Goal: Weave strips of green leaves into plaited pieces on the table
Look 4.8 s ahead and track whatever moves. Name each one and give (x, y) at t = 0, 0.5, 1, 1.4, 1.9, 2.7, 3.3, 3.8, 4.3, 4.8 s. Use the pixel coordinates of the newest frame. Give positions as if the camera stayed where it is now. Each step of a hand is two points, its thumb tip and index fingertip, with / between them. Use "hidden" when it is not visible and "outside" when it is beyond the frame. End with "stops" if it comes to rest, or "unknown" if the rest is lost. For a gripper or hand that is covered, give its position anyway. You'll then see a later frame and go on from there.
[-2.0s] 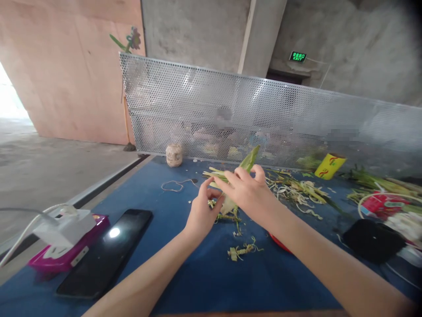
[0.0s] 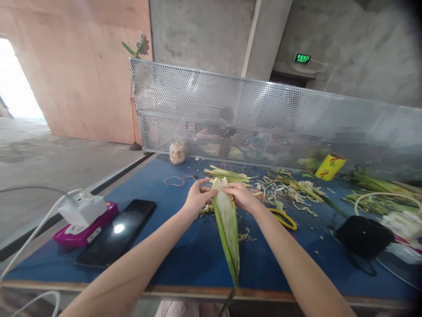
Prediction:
pale green corn husk: (226, 224) (231, 227) (243, 180) (279, 180) (266, 197) (231, 218) (232, 228) (235, 228) (245, 209) (237, 209)
green corn husk strip: hidden hidden hidden (191, 164) (226, 180) hidden hidden hidden hidden hidden
left hand: (220, 190)/(210, 181) (220, 189)/(208, 181) (198, 172)/(191, 167) (179, 164)/(178, 160) (210, 168)/(211, 168) (230, 191)/(224, 179) (230, 193)/(223, 179) (228, 197)/(222, 182) (226, 194)/(220, 183) (231, 190)/(219, 177)
right hand: (221, 189)/(218, 192) (225, 189)/(227, 192) (262, 175)/(264, 180) (295, 176)/(295, 178) (270, 175)/(268, 174) (232, 191)/(231, 192) (229, 193)/(230, 200) (228, 195)/(232, 202) (248, 178)/(248, 185) (230, 195)/(230, 199)

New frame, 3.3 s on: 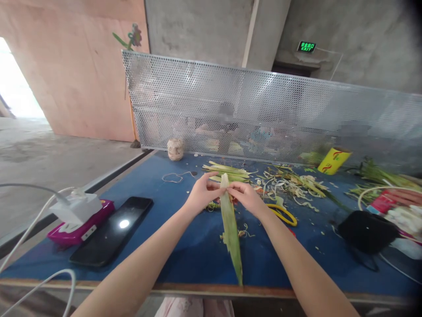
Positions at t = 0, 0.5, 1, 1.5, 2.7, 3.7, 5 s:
pale green corn husk: (229, 225) (232, 224) (243, 205) (234, 206) (234, 200) (221, 191) (232, 223)
left hand: (227, 189)/(221, 175) (226, 193)/(220, 177) (223, 190)/(217, 179) (228, 186)/(217, 173) (230, 190)/(229, 177) (216, 178)/(206, 171) (228, 197)/(219, 177)
right hand: (226, 190)/(227, 196) (225, 191)/(229, 198) (246, 174)/(246, 181) (228, 191)/(228, 195) (237, 185)/(239, 188) unknown

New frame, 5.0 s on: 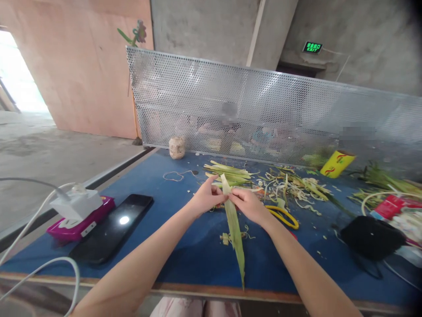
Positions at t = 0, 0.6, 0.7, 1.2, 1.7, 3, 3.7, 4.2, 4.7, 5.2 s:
pale green corn husk: (233, 224) (235, 226) (235, 225) (231, 226) (242, 220) (240, 215) (232, 193) (305, 176) (235, 200) (233, 186)
left hand: (229, 197)/(221, 177) (226, 199)/(219, 174) (226, 199)/(218, 174) (226, 196)/(221, 178) (223, 195)/(220, 179) (229, 191)/(210, 174) (229, 194)/(203, 170) (220, 190)/(197, 166) (225, 192)/(206, 161) (229, 199)/(215, 163)
right hand: (228, 195)/(237, 204) (230, 198)/(236, 207) (230, 198)/(236, 208) (236, 192)/(239, 204) (240, 188)/(233, 194) (253, 180)/(248, 180) (253, 181)/(249, 180) (299, 181)/(302, 183) (236, 176)/(233, 175) (235, 167)/(233, 169)

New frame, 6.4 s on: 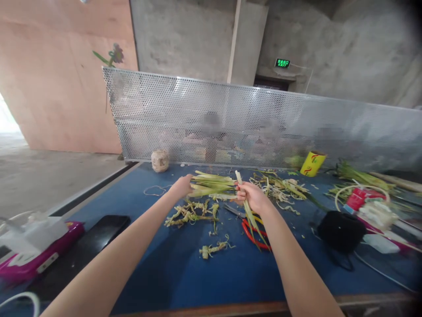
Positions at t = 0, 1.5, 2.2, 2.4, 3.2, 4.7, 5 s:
pale green corn husk: (249, 210) (225, 165) (208, 168) (208, 164) hidden (211, 171) (234, 155)
green corn husk strip: hidden (216, 167) (205, 188) (206, 197) (207, 212) (204, 209) (202, 180)
left hand: (195, 186)/(195, 179) (168, 196)/(178, 182) (196, 172)/(188, 162) (196, 174)/(190, 163) (195, 185)/(191, 175) (192, 184)/(186, 172) (187, 185)/(179, 173)
right hand: (236, 186)/(235, 185) (221, 169)/(219, 168) (201, 175)/(204, 173) (199, 175)/(203, 176) (195, 185)/(196, 190) (201, 171)/(205, 180) (225, 153)/(228, 160)

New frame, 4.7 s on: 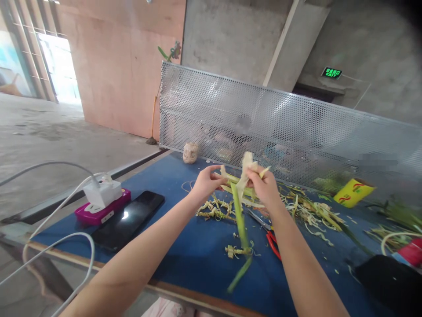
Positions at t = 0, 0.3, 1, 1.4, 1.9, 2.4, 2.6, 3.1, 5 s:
pale green corn husk: (254, 172) (290, 162) (265, 170) (255, 173) (244, 173) hidden hidden hidden hidden
green corn husk strip: (239, 207) (242, 179) (221, 189) (227, 203) (236, 210) (235, 215) (236, 215) (241, 211) (213, 172)
left hand: (229, 180)/(222, 167) (223, 179)/(214, 166) (215, 172)/(206, 165) (223, 180)/(216, 170) (233, 183)/(225, 170) (233, 185)/(227, 172) (235, 187)/(229, 173) (238, 191)/(232, 172) (213, 170)/(206, 164)
right hand: (245, 170)/(245, 179) (282, 158)/(279, 165) unknown

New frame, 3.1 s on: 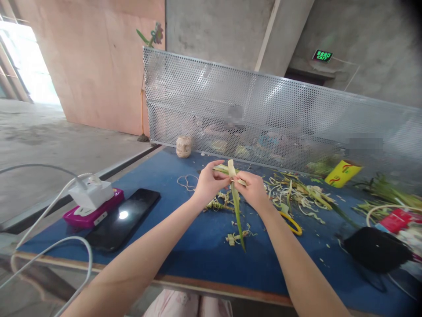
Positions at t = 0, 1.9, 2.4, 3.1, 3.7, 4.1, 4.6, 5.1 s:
pale green corn husk: hidden hidden (238, 163) (235, 167) (244, 192) (230, 193) (229, 196) (236, 193)
green corn husk strip: (236, 201) (206, 165) (220, 190) (226, 202) (218, 192) (217, 196) (220, 200) (229, 198)
left hand: (232, 182)/(225, 164) (206, 162)/(199, 157) (220, 167)/(213, 154) (225, 166)/(219, 156) (213, 160)/(206, 154) (217, 163)/(210, 156) (221, 165)/(214, 156) (219, 163)/(214, 152)

